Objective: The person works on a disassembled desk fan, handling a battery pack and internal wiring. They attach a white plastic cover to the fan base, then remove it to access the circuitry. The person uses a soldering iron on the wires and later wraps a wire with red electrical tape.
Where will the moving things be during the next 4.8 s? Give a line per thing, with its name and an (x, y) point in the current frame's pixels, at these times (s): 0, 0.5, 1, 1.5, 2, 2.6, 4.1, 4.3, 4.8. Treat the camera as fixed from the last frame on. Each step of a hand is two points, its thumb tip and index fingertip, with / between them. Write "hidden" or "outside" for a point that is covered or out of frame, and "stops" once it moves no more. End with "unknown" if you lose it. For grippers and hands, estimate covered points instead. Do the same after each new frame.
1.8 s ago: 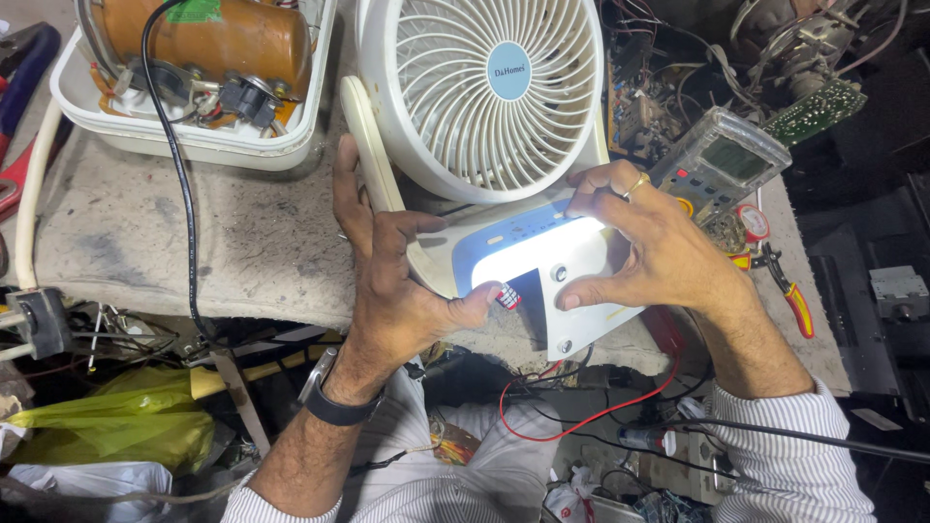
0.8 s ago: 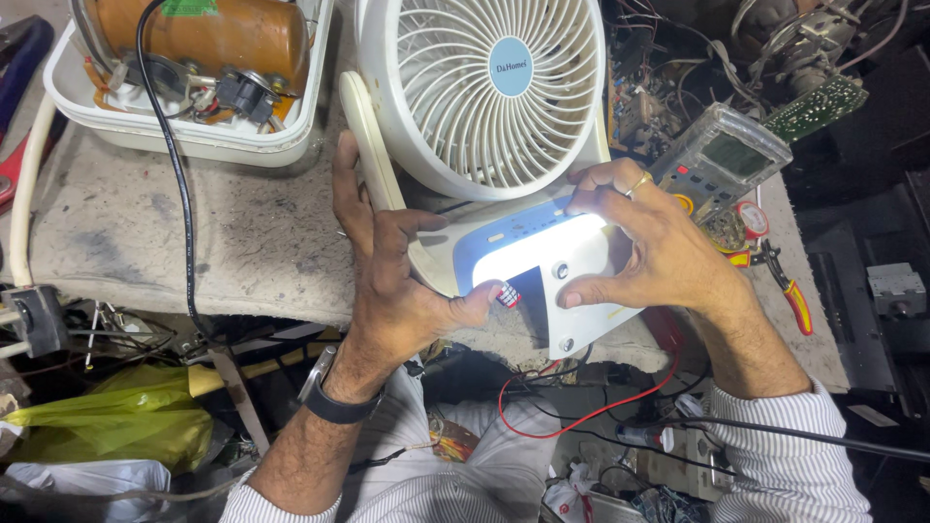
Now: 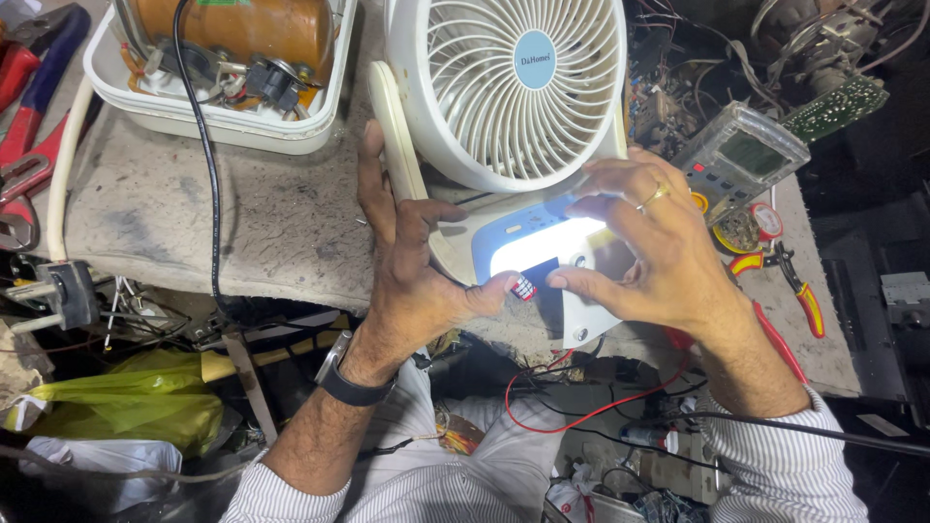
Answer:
white desk fan: (511, 128) (515, 130) (514, 131) (515, 132) (505, 128) (484, 117) (474, 119) stops
white plastic base cover: (618, 276) (627, 270) (627, 270) (627, 270) (622, 264) (611, 232) (609, 221) stops
red cylindrical battery cell: (522, 288) (522, 288) (522, 288) (522, 288) (522, 288) (522, 288) (522, 288) (496, 218) (490, 215)
left hand: (514, 271)/(454, 207) (522, 277)/(452, 209) (520, 276)/(454, 211) (522, 278)/(454, 211) (517, 275)/(452, 209) (482, 193)/(427, 158) (451, 250)/(449, 227) (482, 264)/(497, 221) (497, 239)/(500, 204)
right hand: (553, 288)/(569, 211) (523, 284)/(516, 229) (521, 287)/(522, 233) (520, 290)/(522, 234) (550, 334)/(574, 217) (581, 336)/(644, 216) (606, 278)/(695, 202) (615, 271)/(701, 204) (593, 281)/(675, 202)

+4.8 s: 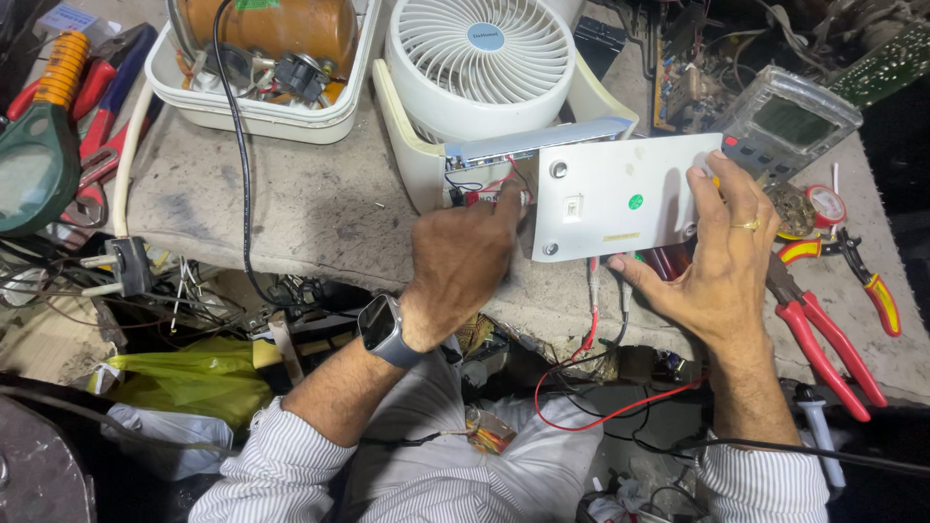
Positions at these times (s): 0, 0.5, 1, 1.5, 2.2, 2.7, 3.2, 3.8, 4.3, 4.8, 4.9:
black rectangular battery pack: (597, 45) (597, 45) (597, 45) (597, 45) (597, 45) (665, 16) outside (711, 241) (703, 266) stops
left hand: (510, 218)/(511, 183) (502, 233)/(520, 188) (496, 226)/(513, 174) (486, 225)/(502, 178) (495, 222)/(517, 177) (657, 21)/(659, 11) outside (637, 233)/(719, 190) (661, 309)/(676, 251) stops
right hand: (612, 263)/(696, 173) (616, 257)/(703, 172) (615, 257)/(699, 170) (620, 256)/(703, 170) (627, 259)/(709, 178) (612, 268)/(688, 190) (641, 257)/(724, 201) (708, 285)/(711, 231) (711, 295)/(703, 244) (697, 302)/(701, 246) (696, 302)/(700, 246)

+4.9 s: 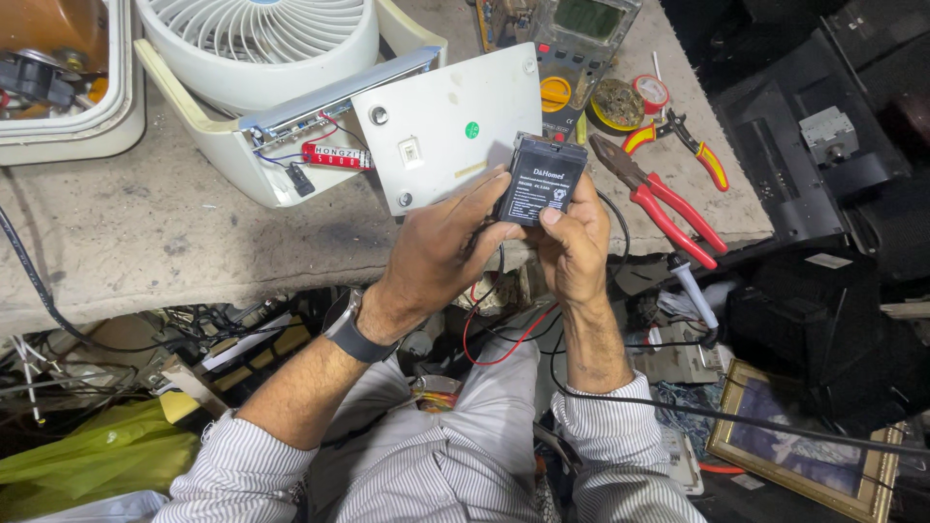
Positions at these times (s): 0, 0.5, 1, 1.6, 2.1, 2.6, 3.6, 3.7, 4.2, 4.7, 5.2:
black rectangular battery pack: (543, 180) (542, 184) (541, 186) (539, 188) (536, 190) (538, 190) (287, 205) (153, 172) (120, 173) (82, 164) (76, 164)
left hand: (514, 233)/(507, 173) (515, 233)/(506, 174) (506, 233)/(498, 179) (515, 243)/(496, 181) (521, 241)/(503, 188) (519, 243)/(498, 191) (274, 252)/(224, 214) (155, 229)/(58, 177) (117, 219)/(40, 156) (80, 202)/outside (196, 203)/(181, 209)
right hand: (549, 211)/(542, 158) (551, 211)/(542, 163) (539, 218)/(543, 164) (548, 212)/(537, 163) (550, 219)/(531, 168) (553, 222)/(535, 172) (592, 232)/(513, 193) (583, 232)/(514, 197) (547, 232)/(514, 199) (543, 241)/(512, 204) (537, 241)/(510, 204)

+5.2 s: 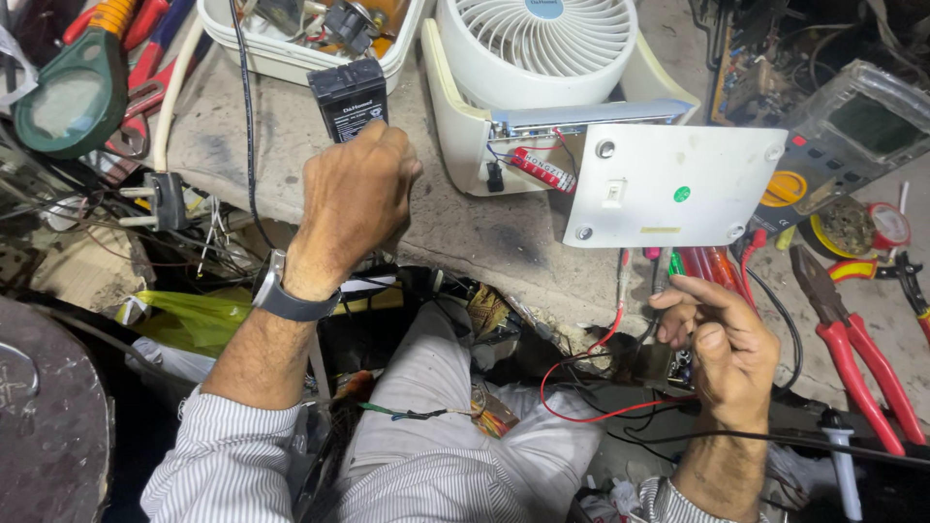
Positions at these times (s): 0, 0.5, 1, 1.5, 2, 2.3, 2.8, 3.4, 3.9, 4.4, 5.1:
red cylindrical battery cell: (542, 169) (542, 169) (542, 169) (542, 169) (542, 169) (542, 169) (542, 169) (542, 169) (540, 168) (542, 198) (587, 115)
left hand: (413, 164)/(400, 164) (407, 146)/(385, 169) (423, 159)/(394, 171) (422, 166)/(401, 167) (420, 169)/(418, 154) (418, 175)/(405, 160) (409, 174)/(404, 163) (462, 211)/(455, 182) (530, 218)/(546, 181) (515, 210)/(531, 178) (554, 107)/(573, 57)
right hand: (710, 332)/(685, 280) (711, 332)/(686, 280) (702, 331)/(687, 280) (698, 332)/(685, 281) (700, 332)/(688, 281) (699, 332)/(687, 282) (700, 333)/(691, 282) (700, 332)/(688, 280) (694, 328)/(690, 283) (684, 325)/(686, 281) (676, 322)/(682, 282)

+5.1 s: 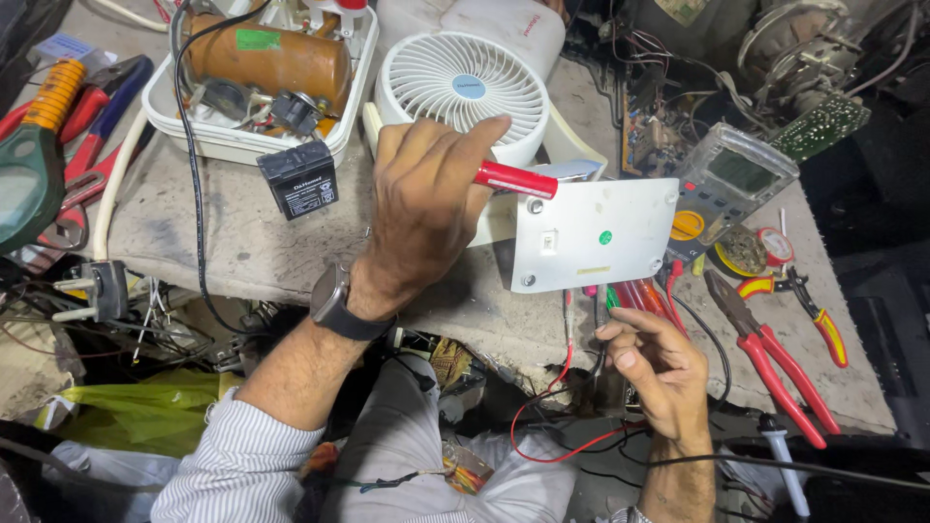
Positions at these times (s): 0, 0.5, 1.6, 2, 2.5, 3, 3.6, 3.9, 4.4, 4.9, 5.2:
left hand: (486, 176)/(497, 138) (490, 186)/(484, 141) (501, 198)/(475, 137) (491, 186)/(454, 126) (500, 192)/(458, 129) (502, 193)/(456, 132) (500, 197)/(460, 133) (501, 199)/(461, 137) (498, 198)/(464, 138) stops
right hand: (620, 352)/(620, 314) (631, 326)/(649, 279) (518, 200)/(552, 154) (502, 214)/(499, 177) (576, 193)/(586, 197) (604, 192)/(615, 215) (600, 193)/(614, 218) (600, 193)/(614, 219) (601, 192)/(614, 220) (590, 198)/(610, 201) (507, 268)/(545, 187)

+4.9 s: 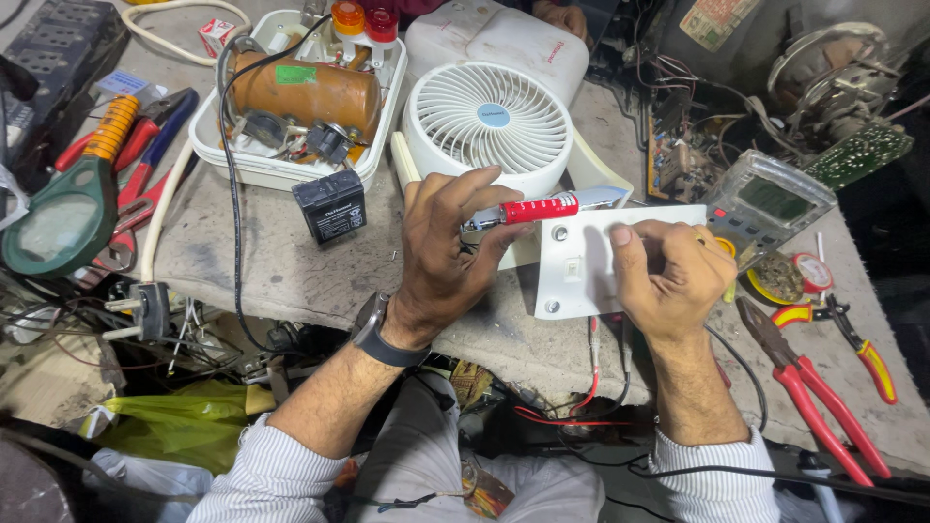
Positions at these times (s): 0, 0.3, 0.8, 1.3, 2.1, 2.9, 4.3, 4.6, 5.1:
red cylindrical battery cell: (539, 208) (539, 205) (542, 204) (532, 208) (540, 227) (516, 266) (500, 246) (508, 244) (508, 256)
left hand: (527, 228)/(491, 169) (520, 224)/(491, 170) (525, 228)/(491, 171) (520, 225)/(489, 170) (525, 247)/(510, 213) (483, 300)/(484, 287) (485, 305)/(507, 253) (493, 308)/(505, 257) (487, 356)/(496, 335)
right hand: (615, 227)/(636, 231) (530, 297)/(570, 218) (549, 295)/(643, 182) (594, 253)/(631, 235) (643, 238)/(633, 267) (555, 327)/(582, 247) (608, 241)/(628, 265) (604, 236)/(631, 269) (697, 215)/(686, 241)

